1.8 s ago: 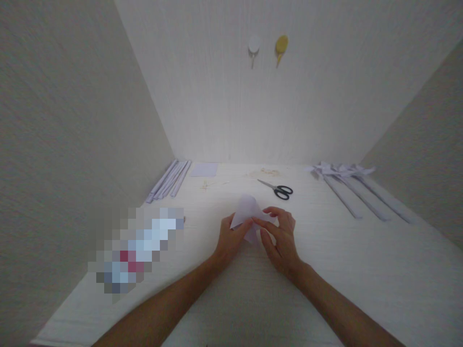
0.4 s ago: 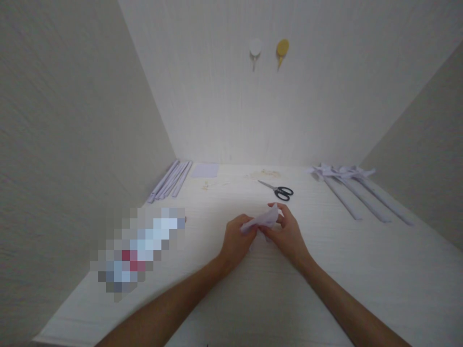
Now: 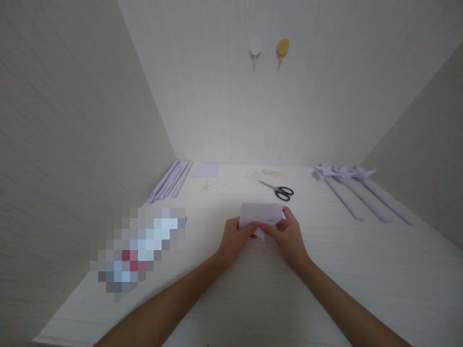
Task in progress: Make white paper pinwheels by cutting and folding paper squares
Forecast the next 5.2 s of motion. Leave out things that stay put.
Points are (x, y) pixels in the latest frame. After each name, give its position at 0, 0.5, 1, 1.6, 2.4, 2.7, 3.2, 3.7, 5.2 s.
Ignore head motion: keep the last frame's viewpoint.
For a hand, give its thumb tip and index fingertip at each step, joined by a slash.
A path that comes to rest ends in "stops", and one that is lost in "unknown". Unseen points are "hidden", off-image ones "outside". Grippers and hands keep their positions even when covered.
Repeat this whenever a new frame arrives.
white paper pinwheel sheet: (261, 217) (257, 216) (259, 219) (258, 218) (255, 217) (253, 215) (250, 215) (250, 214) (262, 215)
left hand: (259, 223)/(260, 227) (253, 221)/(254, 224) (256, 224)/(259, 222) (254, 221)/(254, 226) (254, 222)/(254, 226) (254, 220)/(254, 226) (252, 219)/(251, 225) (252, 217)/(251, 222) (262, 225)/(263, 221)
right hand: (262, 223)/(271, 210) (267, 217)/(275, 201) (277, 211)/(274, 210) (266, 223)/(262, 223) (263, 225)/(260, 224) (261, 228)/(256, 226) (260, 233)/(252, 222) (261, 232)/(253, 220) (261, 223)/(268, 210)

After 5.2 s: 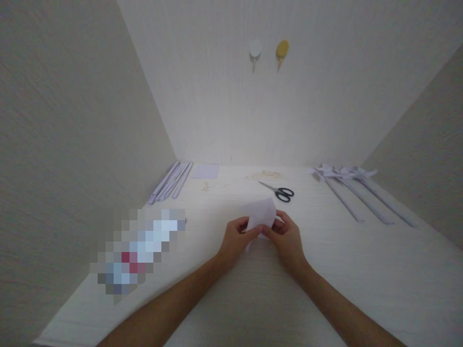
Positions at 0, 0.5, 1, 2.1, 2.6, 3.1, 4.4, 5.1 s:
left hand: (262, 227)/(263, 223) (247, 215)/(256, 220) (253, 219)/(255, 226) (258, 225)/(260, 224) (257, 221)/(257, 230) (256, 224)/(258, 232) (264, 228)/(261, 234) (259, 224)/(258, 229)

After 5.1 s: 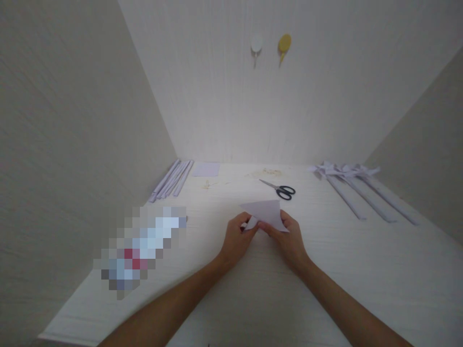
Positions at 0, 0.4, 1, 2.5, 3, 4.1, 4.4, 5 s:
white paper pinwheel sheet: (264, 215) (265, 214) (264, 213) (265, 214) (266, 211) (258, 207) (258, 209) (259, 213)
left hand: (261, 222)/(260, 227) (260, 224)/(262, 219) (253, 215)/(256, 231) (257, 217)/(257, 227) (264, 224)/(263, 225) (254, 216)/(254, 218) (256, 220)/(257, 220) (259, 225)/(259, 223)
right hand: (262, 222)/(263, 213) (265, 220)/(268, 213) (264, 222)/(268, 216) (262, 221)/(267, 216) (267, 218)/(268, 211) (271, 216)/(279, 211) (263, 224)/(262, 223) (264, 222)/(263, 224)

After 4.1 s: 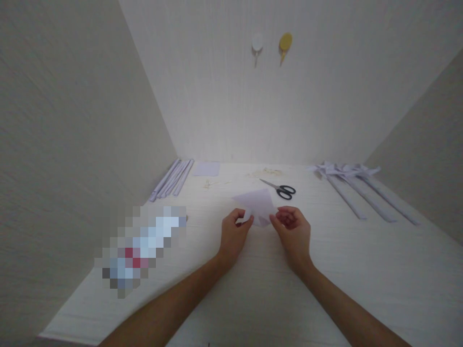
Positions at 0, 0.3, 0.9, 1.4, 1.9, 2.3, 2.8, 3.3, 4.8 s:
white paper pinwheel sheet: (258, 206) (258, 209) (259, 212) (259, 213) (258, 211) (265, 217) (267, 219) (264, 218) (256, 212)
left hand: (254, 216)/(254, 218) (256, 219)/(257, 219) (259, 224)/(259, 222) (259, 223)/(261, 222) (259, 221)/(260, 222) (259, 226)/(261, 229) (261, 229)/(263, 231) (259, 225)/(262, 227) (258, 220)/(258, 222)
right hand: (271, 215)/(279, 211) (263, 223)/(262, 222) (264, 221)/(263, 223) (263, 221)/(263, 218) (261, 221)/(262, 219) (283, 207)/(284, 200) (277, 213)/(275, 209) (281, 213)/(277, 206) (262, 222)/(259, 220)

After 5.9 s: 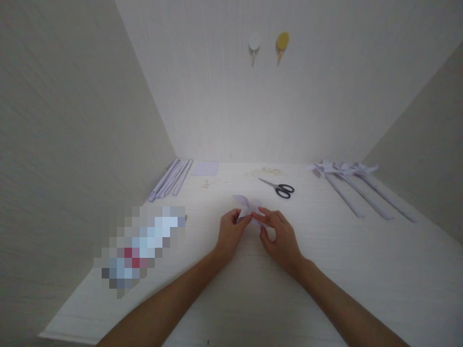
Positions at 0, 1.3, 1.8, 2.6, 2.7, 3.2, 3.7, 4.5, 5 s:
white paper pinwheel sheet: (250, 210) (249, 210) (257, 212) (259, 221) (259, 220) (258, 222) (255, 220) (249, 226) (249, 226)
left hand: (252, 214)/(253, 214) (251, 214)/(251, 214) (255, 218)/(256, 217) (258, 223)/(261, 220) (258, 224)/(262, 221) (257, 226)/(261, 221) (253, 221)/(255, 219) (247, 226)/(252, 220) (247, 224)/(251, 218)
right hand: (264, 228)/(256, 208) (262, 230)/(255, 209) (262, 219)/(272, 200) (262, 224)/(271, 203) (261, 224)/(271, 204) (261, 225)/(270, 204) (271, 201)/(270, 202) (230, 182)/(227, 182) (233, 183)/(231, 186)

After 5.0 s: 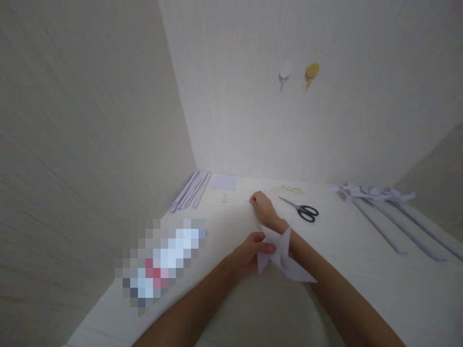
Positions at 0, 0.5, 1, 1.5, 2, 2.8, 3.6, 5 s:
white paper pinwheel sheet: (278, 253) (275, 244) (282, 243) stops
small thin toothpick pin: (250, 201) (287, 208) (306, 238) (289, 251) (287, 246) (287, 249) (289, 247) (285, 246)
left hand: (277, 251)/(279, 244) (275, 243)/(274, 238) (280, 246)/(280, 242) (281, 246)/(280, 244) (278, 244)/(279, 243) (279, 246)/(277, 249) (280, 247)/(282, 249) (279, 247)/(281, 255)
right hand: (253, 200)/(251, 202) (288, 207)/(288, 211) (310, 244)/(307, 243) (297, 258)/(292, 259) (293, 253)/(290, 254) (293, 252)/(290, 255) (295, 251)/(289, 254) (293, 255)/(284, 254)

